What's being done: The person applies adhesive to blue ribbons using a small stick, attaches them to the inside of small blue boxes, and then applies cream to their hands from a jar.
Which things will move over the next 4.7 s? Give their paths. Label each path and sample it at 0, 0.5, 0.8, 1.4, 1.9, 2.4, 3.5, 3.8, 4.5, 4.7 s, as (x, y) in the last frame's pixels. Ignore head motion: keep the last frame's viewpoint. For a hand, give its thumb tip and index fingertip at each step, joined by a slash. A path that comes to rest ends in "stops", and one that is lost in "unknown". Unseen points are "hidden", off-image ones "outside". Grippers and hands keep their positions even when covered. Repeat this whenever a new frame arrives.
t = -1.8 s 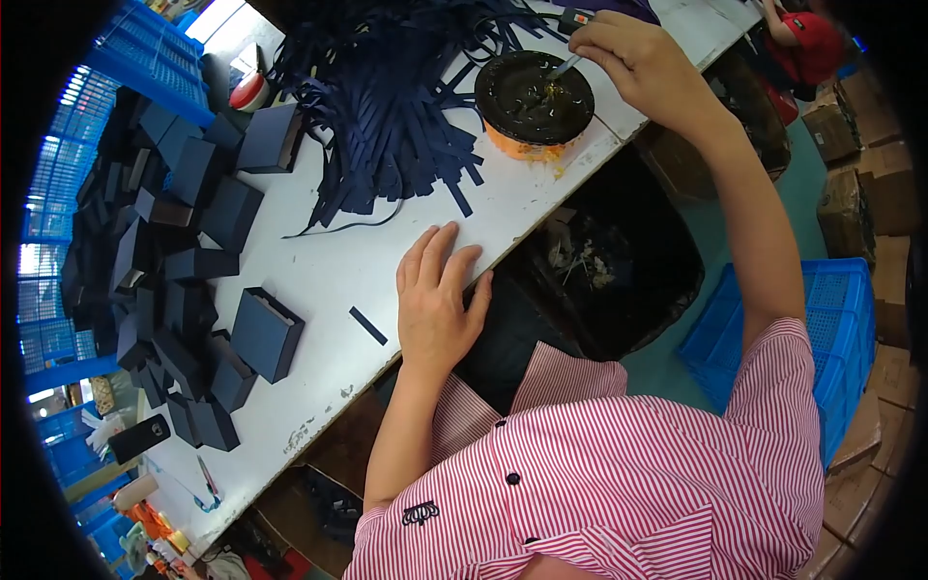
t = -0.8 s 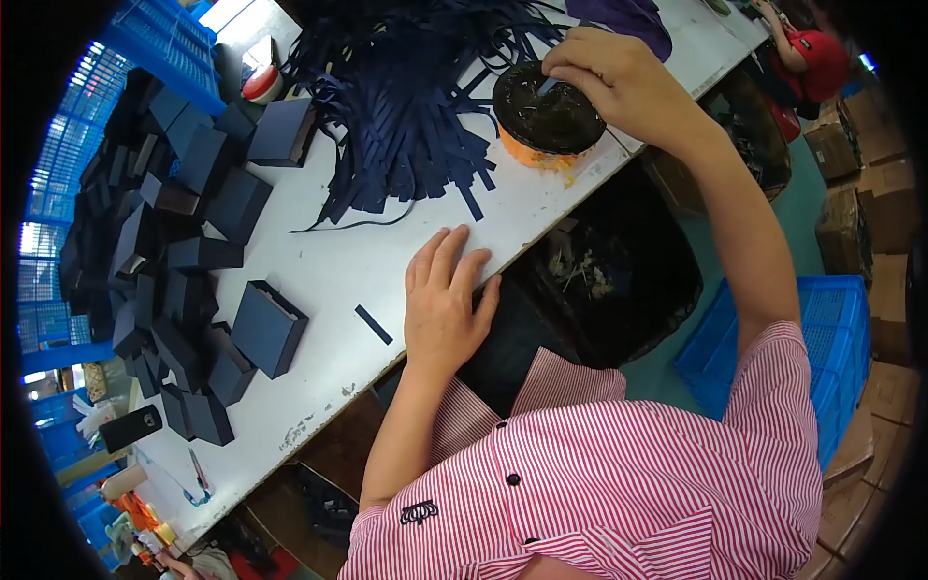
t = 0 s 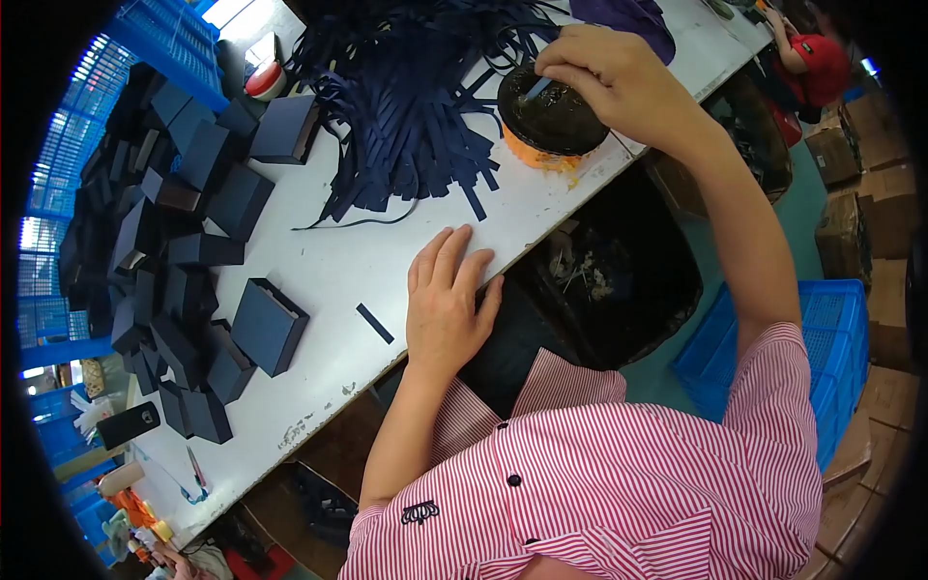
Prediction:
small glue stick: (538, 87) (543, 77) (574, 89) (568, 79) (567, 57) (557, 68) (547, 79) stops
right hand: (555, 67)/(551, 63) (552, 57)/(551, 51) (588, 64)/(584, 58) (580, 57)/(580, 55) (575, 28)/(582, 33) (557, 38)/(569, 44) (463, 222)/(467, 261) (405, 308)/(409, 331) (293, 318)/(291, 341) (327, 340)/(333, 360)

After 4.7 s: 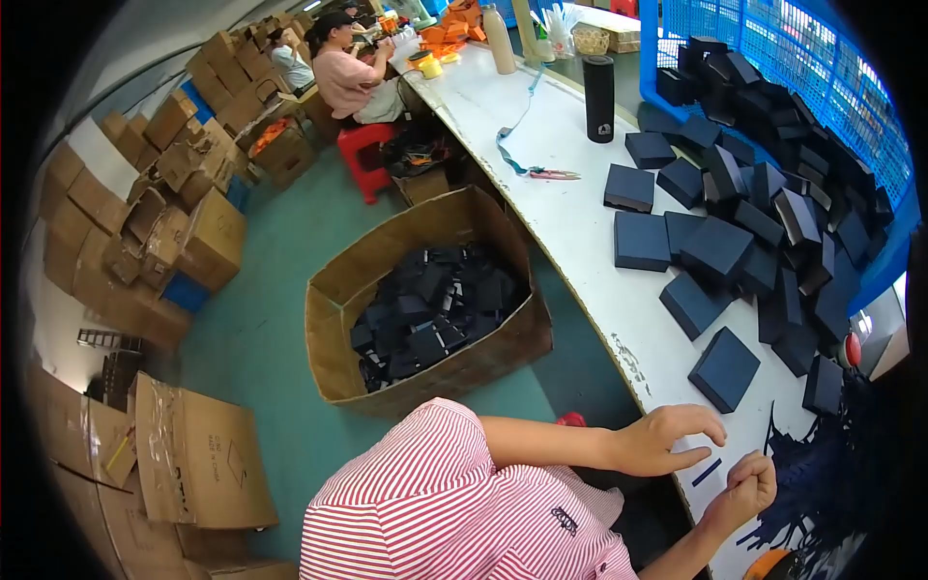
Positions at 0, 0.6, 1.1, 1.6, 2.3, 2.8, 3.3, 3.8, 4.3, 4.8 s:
navy blue ribbon: hidden hidden hidden hidden hidden hidden hidden (766, 444) (750, 450) (749, 435)
left hand: (700, 456)/(718, 442) (747, 512)/(765, 500) (765, 470)/(787, 482) (787, 425)/(806, 363) (759, 490)/(795, 448) (754, 439)/(784, 455) (774, 373)/(788, 305) (714, 440)/(736, 428) (755, 457)/(757, 456) (790, 374)/(794, 381)
right hand: (740, 469)/(735, 480) (689, 481)/(699, 462) (771, 474)/(769, 458) (750, 491)/(750, 448) (823, 504)/(846, 418) (808, 508)/(834, 423) (752, 491)/(736, 406) (769, 460)/(774, 457) (750, 468)/(749, 469) (730, 513)/(725, 505)

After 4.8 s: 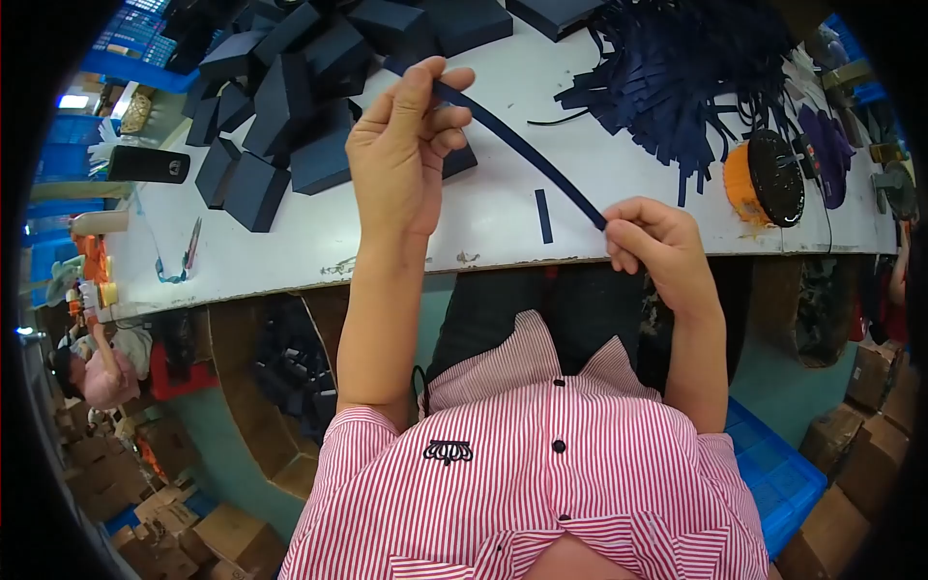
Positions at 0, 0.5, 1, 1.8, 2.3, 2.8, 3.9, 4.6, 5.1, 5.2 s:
small dark blue box: (458, 157) (458, 157) (442, 137) (658, 246) (673, 233) (669, 229) (670, 228) (715, 253) (712, 281) (712, 282)
navy blue ribbon: (519, 145) (589, 256) (726, 259) (762, 286) (793, 256) (791, 231) (785, 228) (742, 263) (721, 256) (716, 256)
left hand: (417, 73)/(444, 64) (599, 252)/(603, 237) (441, 187)/(436, 86) (604, 285)/(674, 187) (630, 275)/(679, 177) (628, 275)/(676, 177) (630, 274)/(678, 178) (662, 299)/(726, 202) (662, 329)/(721, 221) unknown
right hand: (612, 227)/(597, 224) (598, 230)/(592, 202) (729, 269)/(712, 212) (763, 301)/(756, 291) (799, 264)/(785, 269) (798, 239)/(785, 245) (790, 236)/(781, 244) (747, 275)/(746, 272) (729, 264)/(725, 265) (724, 265)/(723, 271)

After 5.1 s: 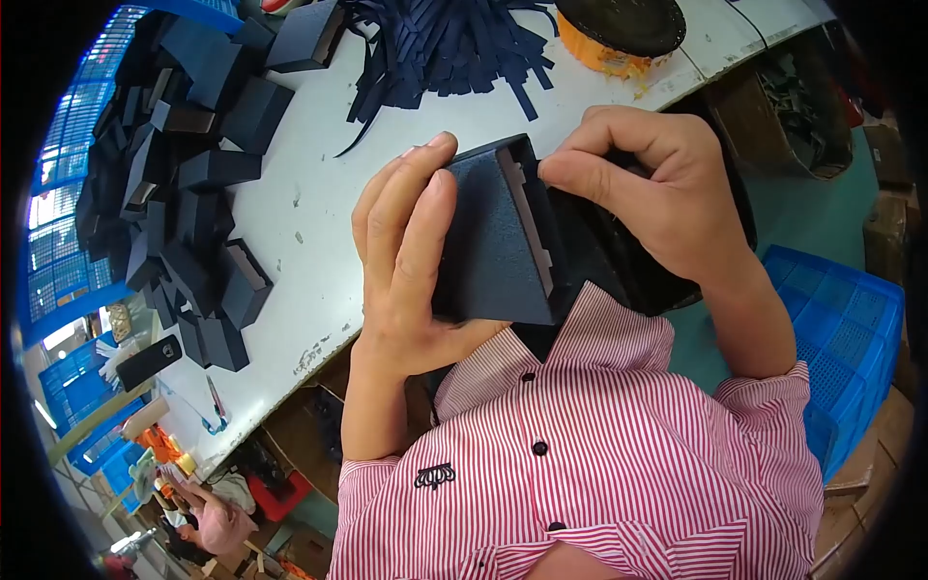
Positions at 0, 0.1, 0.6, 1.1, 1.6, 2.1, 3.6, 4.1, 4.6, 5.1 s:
small dark blue box: (496, 235) (496, 236) (499, 240) (508, 246) (486, 245) (477, 232) (578, 181) (569, 148) (564, 140) (576, 140)
navy blue ribbon: (539, 170) (536, 174) (529, 177) (535, 176) (540, 175) (546, 175) (685, 158) (644, 130) (654, 132) (660, 119)
right hand: (552, 174)/(560, 173) (550, 178)/(564, 182) (541, 181)/(561, 185) (540, 181)/(565, 183) (525, 176)/(537, 196) (617, 183)/(588, 147) (704, 96)/(676, 87) (698, 75)/(684, 75) (697, 91)/(685, 96) (689, 70)/(676, 80)

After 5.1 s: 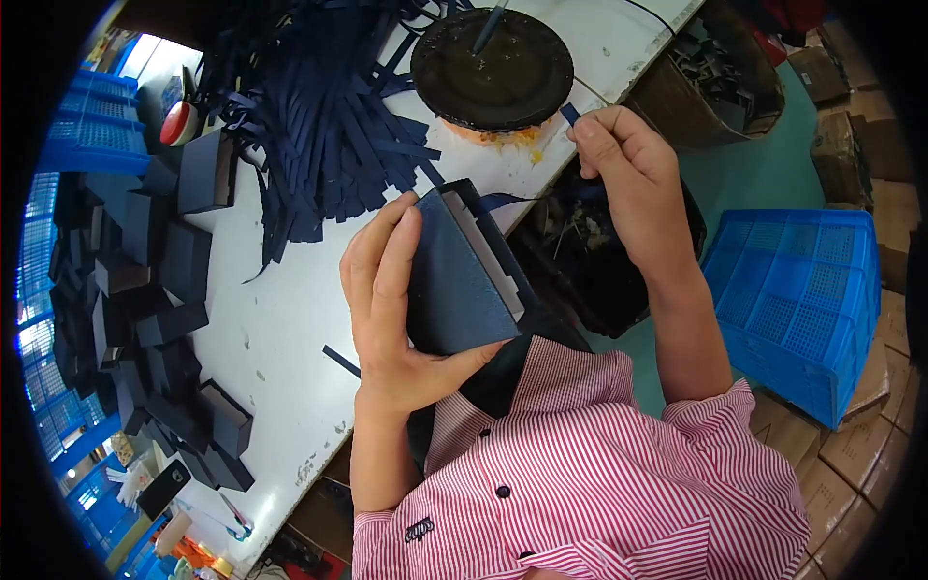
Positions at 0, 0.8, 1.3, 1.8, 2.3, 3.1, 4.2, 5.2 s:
small dark blue box: (464, 270) (462, 256) (462, 258) (441, 299) (406, 377) (420, 387) (384, 390) (377, 385)
navy blue ribbon: (558, 194) (550, 185) (551, 186) (526, 217) (500, 286) (479, 291) (479, 333) (383, 313)
left hand: (505, 328)/(409, 206) (494, 308)/(413, 196) (492, 310)/(411, 199) (484, 333)/(380, 246) (472, 383)/(335, 390) (479, 404)/(425, 431) (439, 411)/(312, 393) (442, 386)/(347, 415)
right hand: (581, 126)/(570, 137) (559, 116)/(560, 138) (557, 120)/(558, 141) (557, 266)/(558, 253) (510, 366)/(515, 357) (494, 362)/(501, 348) (596, 228)/(556, 186) (428, 434)/(416, 374)

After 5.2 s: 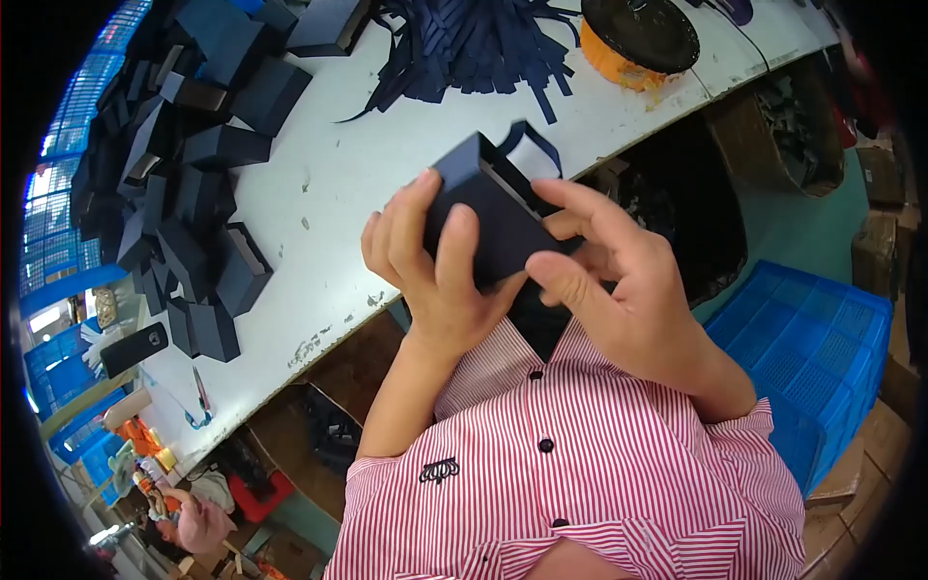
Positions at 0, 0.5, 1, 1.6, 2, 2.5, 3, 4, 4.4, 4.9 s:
small dark blue box: (490, 210) (528, 308) (417, 259) (371, 257) (443, 240) (550, 201) (549, 176) (535, 166) (546, 188) (544, 209)
navy blue ribbon: (534, 136) (454, 211) (389, 280) (346, 286) (404, 255) (522, 230) (529, 211) (520, 206) (530, 243) (531, 264)
navy blue ribbon: hidden hidden (376, 93) (326, 90) (602, 183) (696, 82) (683, 61) (682, 102) (592, 137) (568, 153)
left hand: (536, 252)/(469, 207) (571, 405)/(551, 186) (482, 348)/(389, 181) (444, 333)/(334, 185) (518, 313)/(368, 157) (572, 266)/(512, 103) (567, 240)/(517, 86) (560, 220)/(491, 67) (558, 227)/(496, 75) (555, 236)/(512, 100)
right hand: (539, 265)/(540, 206) (547, 284)/(547, 260) (423, 107)/(420, 99) (352, 82)/(342, 86) (642, 72)/(622, 75) (709, 94)/(696, 104) (692, 69)/(683, 84) (690, 121)/(684, 130) (606, 155)/(611, 157) (586, 163)/(596, 164)

